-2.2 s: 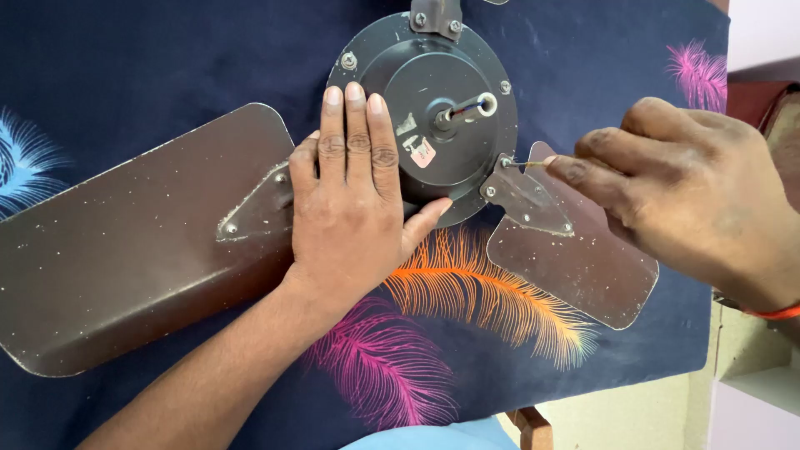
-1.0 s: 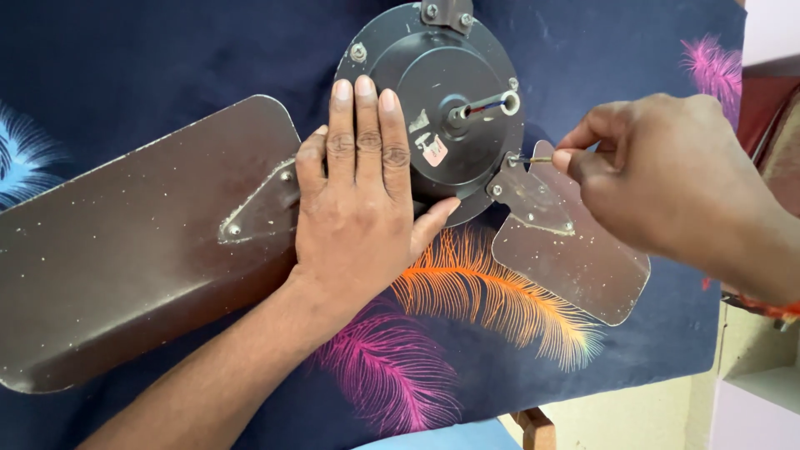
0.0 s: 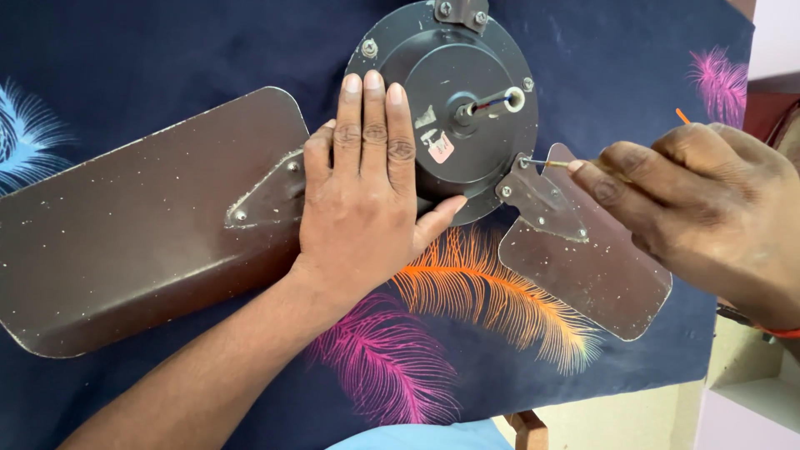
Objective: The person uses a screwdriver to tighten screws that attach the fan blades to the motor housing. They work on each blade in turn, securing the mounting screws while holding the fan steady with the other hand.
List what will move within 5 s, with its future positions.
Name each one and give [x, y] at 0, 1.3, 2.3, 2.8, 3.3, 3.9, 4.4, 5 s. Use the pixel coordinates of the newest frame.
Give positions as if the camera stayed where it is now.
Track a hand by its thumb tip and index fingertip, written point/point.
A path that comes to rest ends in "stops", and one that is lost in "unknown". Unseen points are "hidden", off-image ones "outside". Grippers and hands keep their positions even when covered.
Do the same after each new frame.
yellow-handled screwdriver: [588, 165] [551, 169] [561, 167] [625, 182] [642, 174] [627, 143] [624, 156] [618, 153]
left hand: [457, 203]/[389, 90] [458, 202]/[398, 93] [460, 200]/[401, 92] stops
right hand: [631, 209]/[573, 158] [601, 189]/[570, 156] [588, 170]/[585, 168] [615, 191]/[631, 167] [636, 181]/[712, 157] [609, 134]/[688, 116] [612, 151]/[686, 150] [602, 149]/[669, 151]

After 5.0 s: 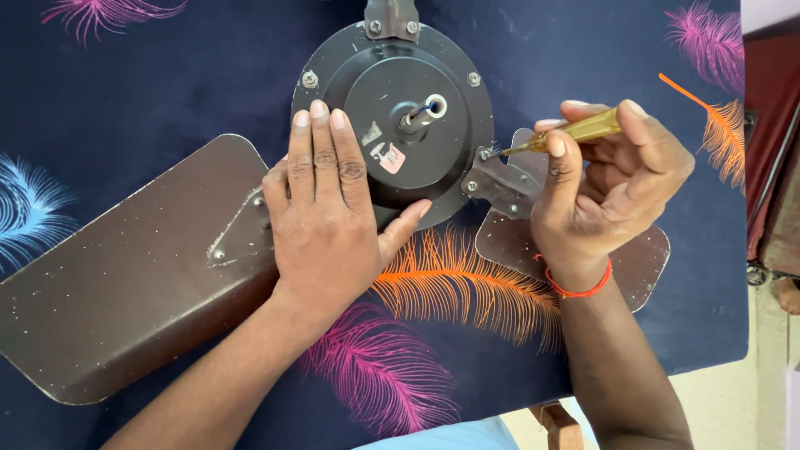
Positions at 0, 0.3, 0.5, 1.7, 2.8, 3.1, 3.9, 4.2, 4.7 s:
yellow-handled screwdriver: [569, 134] [571, 130] [562, 128] [564, 129] [549, 125] [544, 128] [546, 124] [552, 115] [566, 128]
right hand: [554, 133]/[622, 123] [554, 130]/[621, 97] [558, 131]/[609, 96] [559, 131]/[618, 104] [530, 121]/[584, 93] [525, 123]/[578, 93] [524, 122]/[588, 81] [524, 120]/[593, 78] [533, 120]/[611, 96]

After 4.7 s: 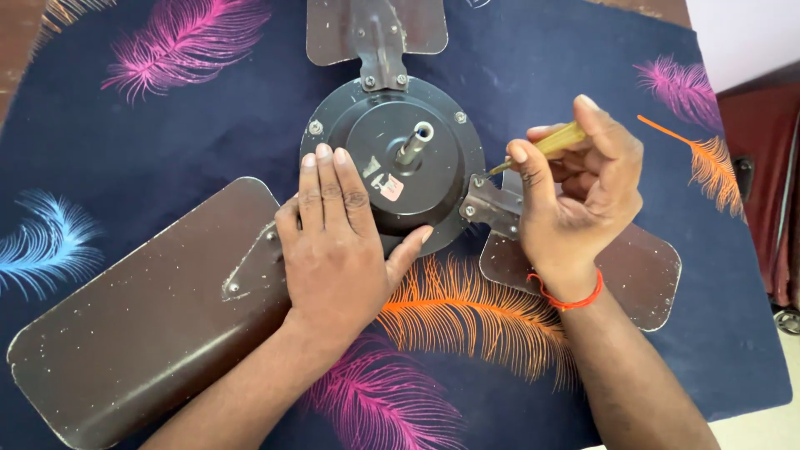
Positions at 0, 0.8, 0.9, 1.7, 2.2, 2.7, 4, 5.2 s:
yellow-handled screwdriver: [548, 146] [547, 141] [549, 140] [542, 141] [541, 137] [529, 136] [529, 146] [513, 160]
right hand: [517, 143]/[583, 112] [516, 136]/[580, 104] [520, 131]/[588, 100] [513, 139]/[565, 108] [516, 134]/[563, 107] [498, 146]/[553, 93] [527, 134]/[556, 124] [640, 92]/[582, 140]

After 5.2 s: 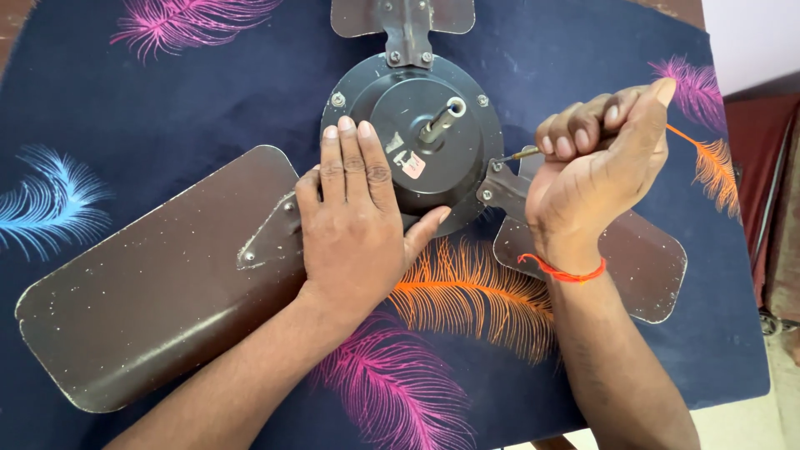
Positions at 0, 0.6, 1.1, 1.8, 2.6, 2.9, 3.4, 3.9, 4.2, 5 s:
yellow-handled screwdriver: [538, 150] [545, 148] [542, 147] [512, 153] [551, 106] [562, 116] [563, 133] [586, 127] [588, 129] [576, 130]
right hand: [675, 91]/[610, 135] [682, 94]/[617, 138] [675, 92]/[611, 137] [618, 74]/[582, 146] [553, 77]/[590, 68] [528, 121]/[610, 85] [533, 134]/[607, 111] [548, 128]/[640, 107] [546, 132]/[644, 111] [535, 134]/[629, 107]

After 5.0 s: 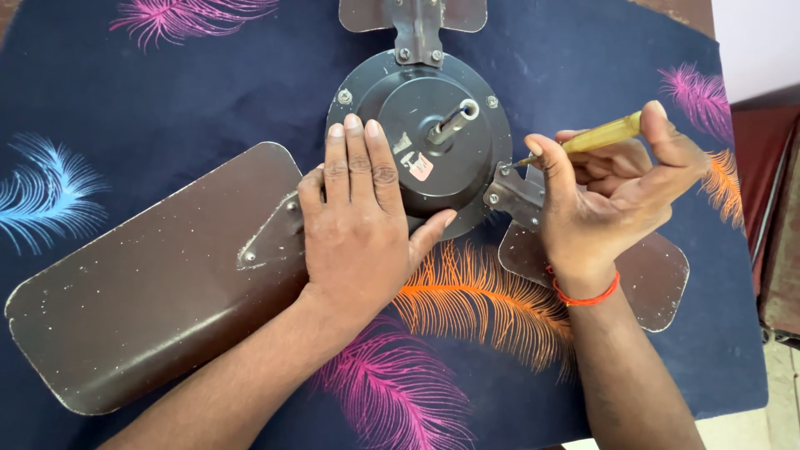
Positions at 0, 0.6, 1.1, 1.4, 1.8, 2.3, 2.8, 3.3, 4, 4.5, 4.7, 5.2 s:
yellow-handled screwdriver: [588, 140] [578, 135] [571, 135] [571, 138] [579, 135] [571, 146] [596, 141] [592, 144] [589, 144] [576, 159] [565, 159] [568, 162]
right hand: [544, 142]/[644, 120] [542, 132]/[620, 99] [541, 131]/[601, 102] [539, 133]/[593, 112] [552, 138]/[604, 98] [546, 150]/[599, 103] [568, 142]/[651, 106] [563, 144]/[640, 111] [574, 146]/[642, 127] [557, 161]/[622, 136] [552, 163]/[612, 133] [548, 165]/[613, 139]

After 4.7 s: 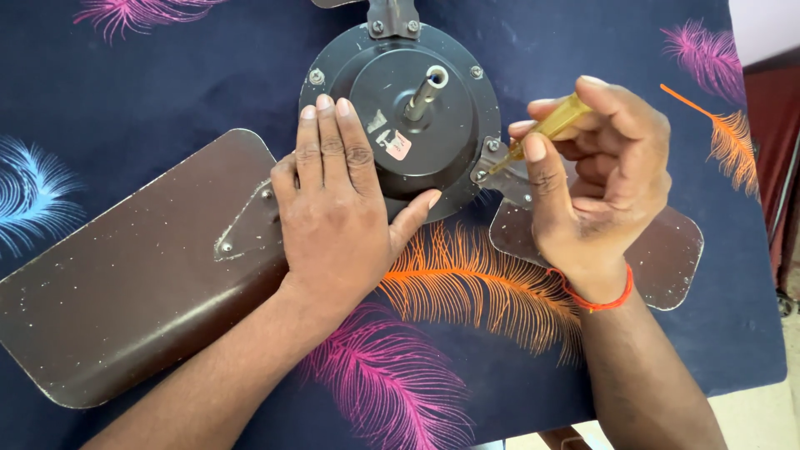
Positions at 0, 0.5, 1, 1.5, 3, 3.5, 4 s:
yellow-handled screwdriver: [548, 127] [552, 131] [559, 139] [551, 143] [546, 127] [547, 129] [551, 134]
right hand: [535, 134]/[594, 94] [532, 137]/[597, 102] [531, 143]/[611, 117] [532, 139]/[590, 107] [542, 128]/[588, 88] [537, 134]/[596, 104] [531, 129]/[600, 105]

